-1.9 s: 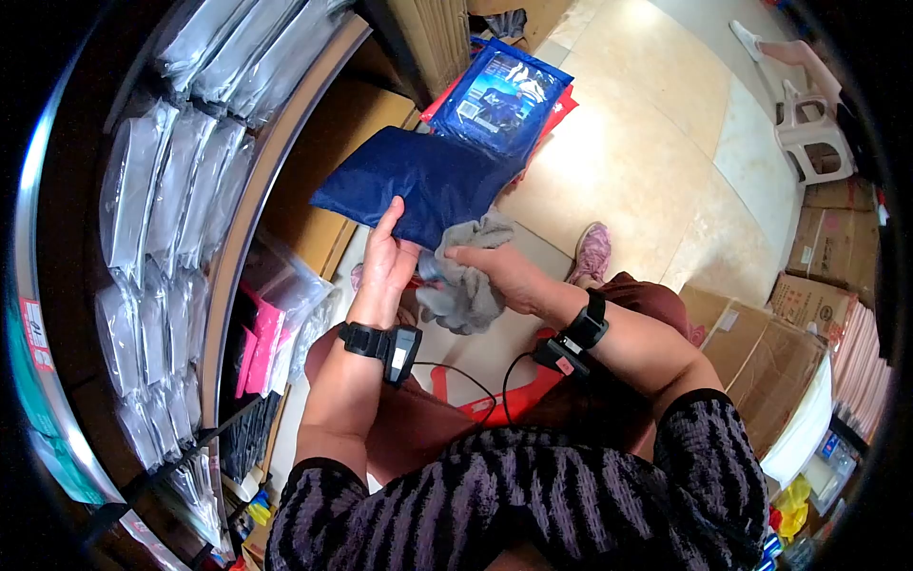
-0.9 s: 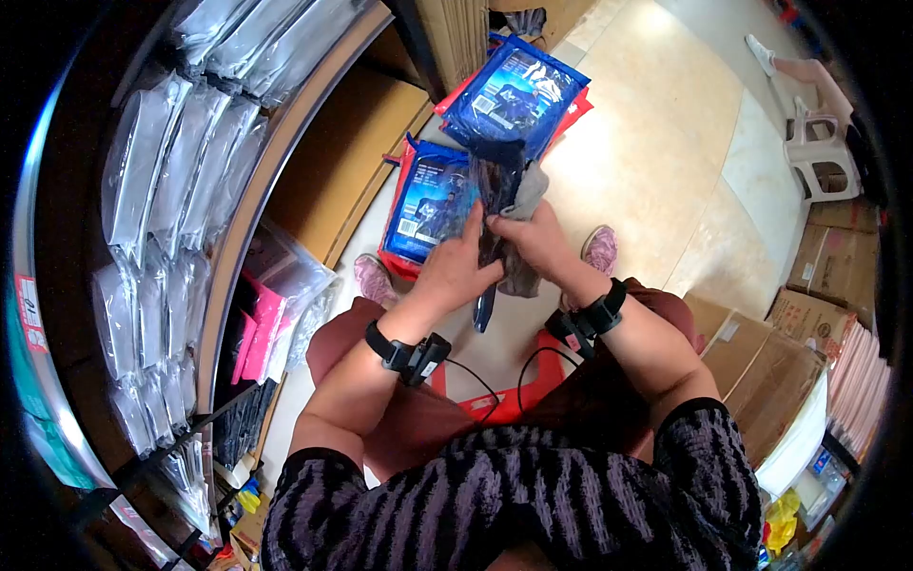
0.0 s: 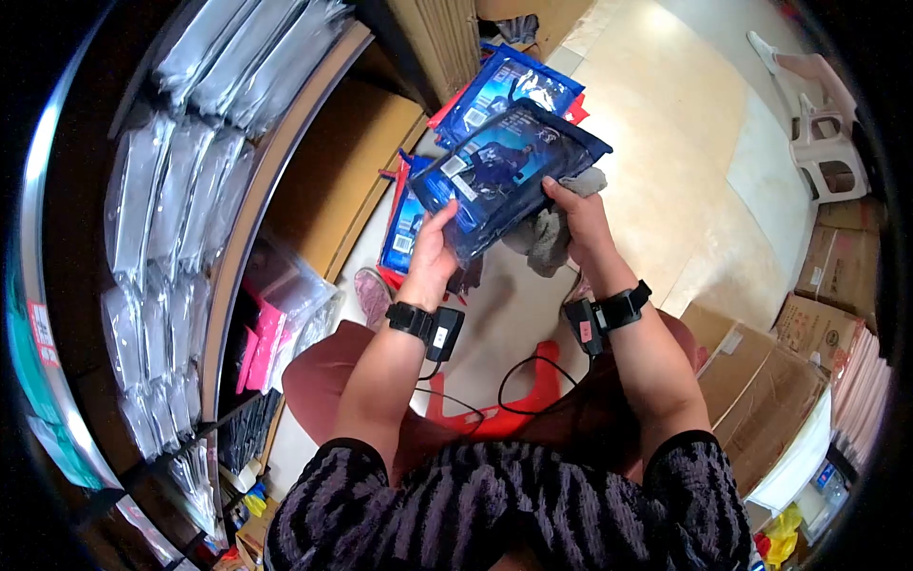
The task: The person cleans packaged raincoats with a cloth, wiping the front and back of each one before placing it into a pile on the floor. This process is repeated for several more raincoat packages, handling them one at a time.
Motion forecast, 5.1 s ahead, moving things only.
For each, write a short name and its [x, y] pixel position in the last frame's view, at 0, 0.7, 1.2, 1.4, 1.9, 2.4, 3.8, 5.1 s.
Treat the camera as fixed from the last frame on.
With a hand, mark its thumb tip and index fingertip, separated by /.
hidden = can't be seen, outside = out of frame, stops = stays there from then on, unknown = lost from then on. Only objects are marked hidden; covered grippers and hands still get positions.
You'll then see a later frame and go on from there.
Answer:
grey cleaning cloth: [549, 231] [541, 190] [458, 185] [357, 197] [319, 213] [299, 222] [343, 145] [385, 136]
navy raincoat package: [506, 171] [500, 107] stops
left hand: [457, 203]/[460, 188] [512, 162]/[511, 157] [413, 195]/[419, 182] [340, 192]/[340, 182] [316, 207]/[302, 209] [288, 213]/[292, 215] [348, 118]/[342, 114] [388, 156]/[403, 136]
right hand: [548, 179]/[548, 172] [554, 149]/[547, 149] [510, 196]/[513, 174] [506, 211]/[507, 187] [525, 197]/[523, 179] [558, 196]/[560, 187] [534, 149]/[544, 158] [507, 178]/[505, 174]

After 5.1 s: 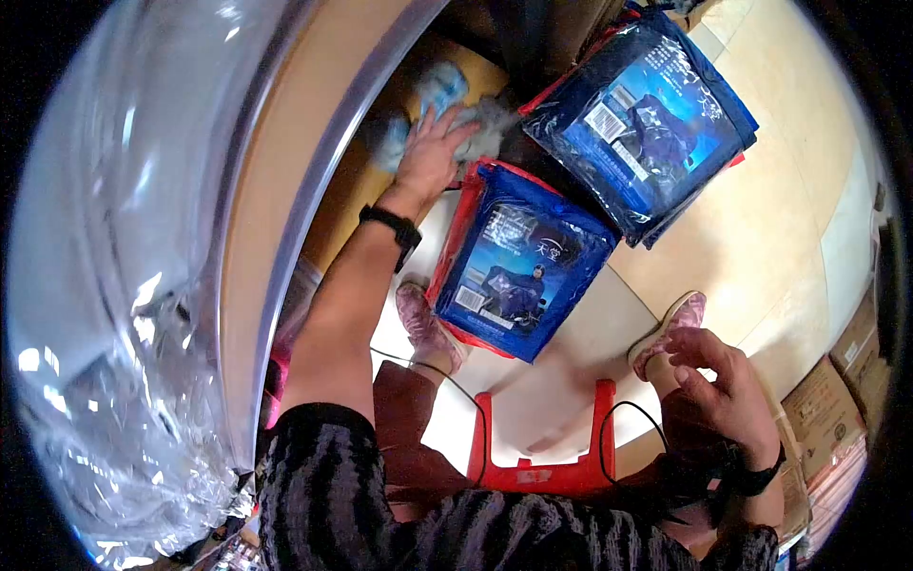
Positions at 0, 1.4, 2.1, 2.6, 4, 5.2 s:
grey cleaning cloth: [445, 121] [367, 295] [336, 232] hidden [385, 234] hidden
left hand: [449, 154]/[475, 124] [344, 302]/[340, 290] [314, 223]/[302, 216] [291, 177]/[278, 173] [379, 264]/[397, 238] [294, 184]/[276, 167]
right hand: [682, 370]/[676, 340] [634, 443]/[629, 411] [646, 412]/[645, 378] [685, 385]/[684, 359] [660, 432]/[657, 397] [656, 432]/[656, 395]

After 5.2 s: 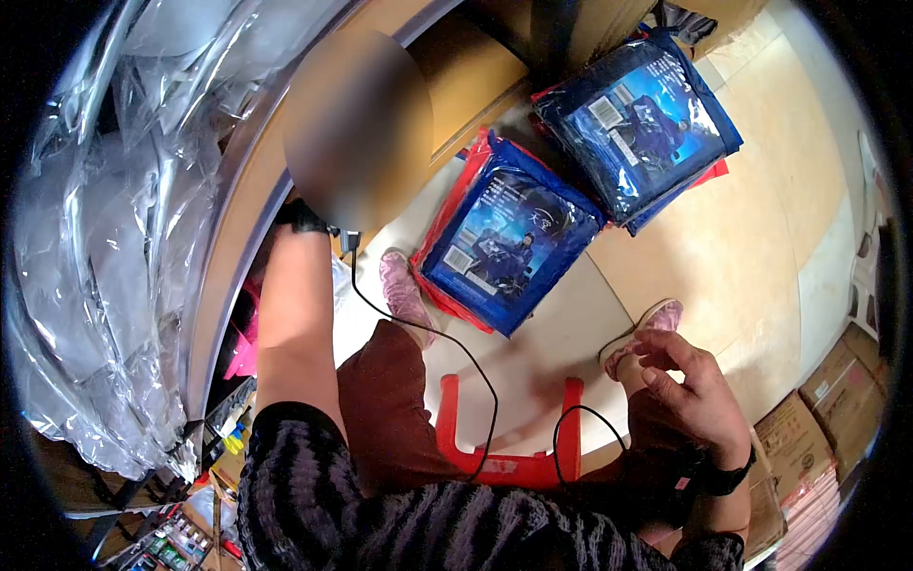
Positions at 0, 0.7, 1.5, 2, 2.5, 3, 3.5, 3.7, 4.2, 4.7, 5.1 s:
grey cleaning cloth: hidden [396, 103] [419, 103] [423, 101] [425, 100] [426, 101] [428, 101] [422, 101] [401, 111] [378, 144] [350, 196]
left hand: [327, 107]/[312, 93] [493, 84]/[482, 72] [519, 85]/[517, 67] [518, 79]/[517, 68] [511, 91]/[518, 78] [520, 80]/[516, 71] [521, 93]/[521, 77] [512, 96]/[514, 85] [475, 132]/[481, 117] [401, 201]/[407, 182] [351, 249]/[366, 230]
right hand: [647, 373]/[644, 337] [649, 382]/[649, 345] [662, 385]/[661, 342] [666, 386]/[666, 345] [668, 384]/[667, 346] [665, 384]/[664, 345] [669, 385]/[669, 348] [670, 385]/[670, 348] [668, 384]/[666, 349] [627, 392]/[620, 358] [594, 390]/[585, 356]

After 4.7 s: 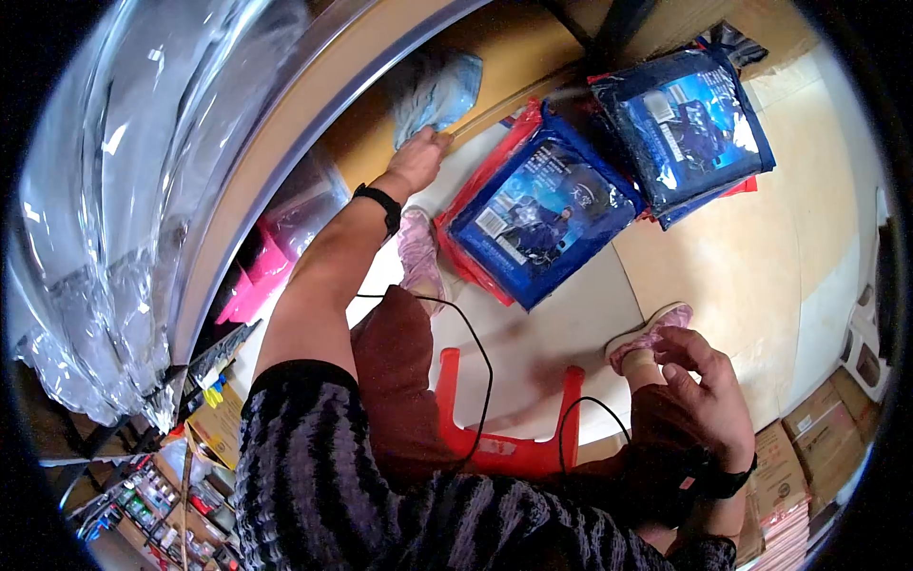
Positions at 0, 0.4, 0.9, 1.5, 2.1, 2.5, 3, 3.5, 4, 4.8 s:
grey cleaning cloth: [432, 90] [390, 139] [381, 149] [377, 152] [382, 155] [377, 159] [377, 159] [377, 159] [377, 159] [439, 313]
left hand: [439, 156]/[448, 138] [377, 198]/[394, 181] [363, 207]/[376, 197] [359, 202]/[355, 199] [355, 175]/[363, 165] [360, 185]/[356, 174] [359, 216]/[353, 199] [361, 218]/[357, 216] [369, 186]/[346, 163] [434, 304]/[458, 264]
right hand: [669, 370]/[664, 335] [634, 366]/[628, 331] [622, 357]/[614, 322] [622, 357]/[617, 325] [615, 362]/[609, 328] [621, 364]/[614, 331] [618, 364]/[611, 332] [617, 363]/[611, 329] [620, 365]/[613, 330] [615, 369]/[620, 321]

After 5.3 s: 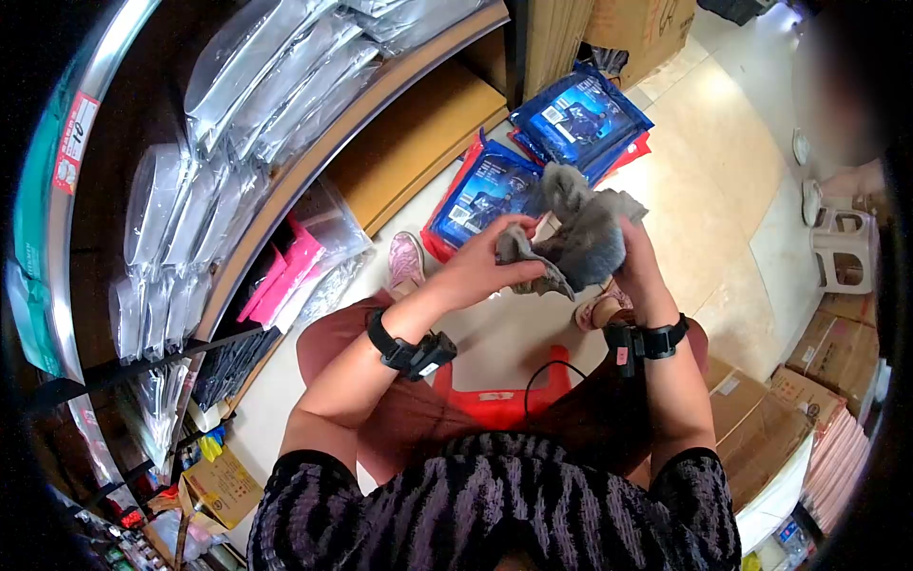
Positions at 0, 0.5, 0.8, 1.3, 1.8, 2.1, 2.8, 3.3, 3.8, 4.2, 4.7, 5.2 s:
grey cleaning cloth: [578, 233] [578, 263] [556, 241] [542, 212] [571, 208] [556, 195] [551, 183] [559, 193] [580, 239] [583, 227] [564, 226] [560, 231]
navy raincoat package: [582, 120] [582, 120] [582, 120] [582, 120] [582, 120] [582, 120] [582, 120] [582, 120] [574, 126] [557, 153] [565, 166] [463, 122]
blue raincoat package: [485, 194] [485, 194] [502, 199] [508, 189] [465, 114] [467, 91] [476, 83] [503, 68] stops
left hand: [542, 272]/[534, 228] [554, 266]/[555, 236] [479, 208]/[454, 187] [477, 200]/[470, 200] [422, 116]/[426, 120] [431, 111]/[434, 124] [448, 116]/[448, 122] [472, 118]/[468, 121] [537, 112]/[534, 120] [509, 140]/[518, 149] [535, 166]/[536, 165] [436, 116]/[440, 120]
right hand: [605, 205]/[589, 197] [579, 253]/[572, 226] [555, 250]/[552, 227] [535, 260]/[534, 224] [569, 265]/[558, 216] [560, 250]/[546, 203] [559, 232]/[544, 187] [554, 242]/[546, 201] [559, 269]/[554, 247] [566, 264]/[560, 240] [551, 258]/[542, 232] [553, 269]/[541, 235]

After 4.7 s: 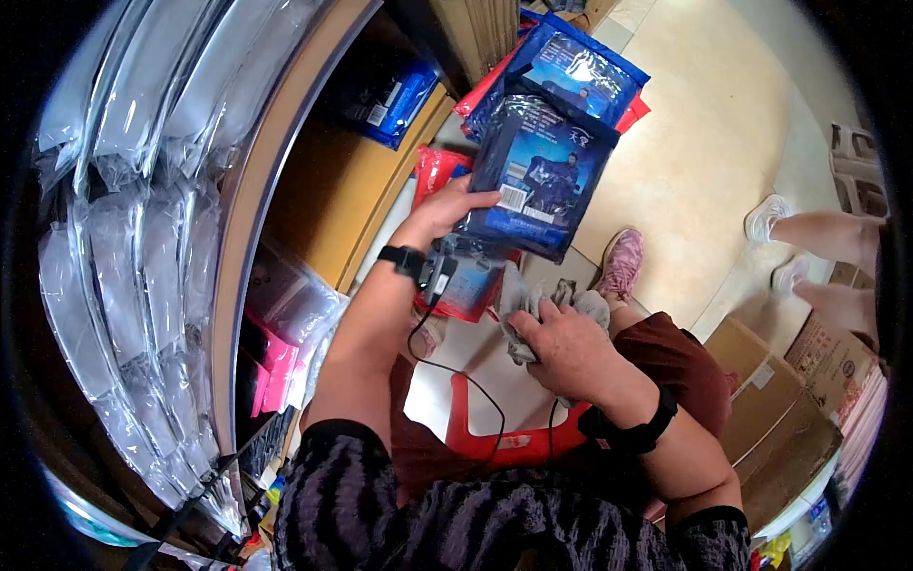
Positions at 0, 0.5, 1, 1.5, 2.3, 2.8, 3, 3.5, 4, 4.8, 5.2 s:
grey cleaning cloth: [549, 311] [550, 323] [556, 332] [559, 329] [556, 311] [537, 295] [547, 286] [555, 300] [544, 276] stops
navy raincoat package: [542, 171] [386, 161] [373, 104] [384, 96] [372, 99] [372, 99] [372, 99] [372, 99] [372, 99] hidden hidden
blue raincoat package: [573, 74] [573, 74] [573, 74] [573, 74] [565, 103] [554, 140] [503, 188] [447, 273] [416, 205] [374, 112] [380, 104]
left hand: [498, 195]/[502, 185] [345, 174]/[357, 169] [363, 129]/[368, 127] [380, 124]/[360, 136] [516, 126]/[483, 104] [508, 145]/[509, 127] [453, 190]/[457, 166] [385, 306]/[384, 276] [374, 262]/[389, 250] [355, 140]/[362, 135] [370, 124]/[377, 125]
right hand: [537, 357]/[521, 322] [540, 373]/[518, 331] [538, 356]/[516, 316] [541, 348]/[522, 316] [555, 356]/[541, 316] [555, 328]/[546, 282] [557, 313]/[556, 275] [555, 270]/[526, 274] [445, 192]/[439, 151] [389, 92]/[396, 77] [400, 92]/[401, 83]

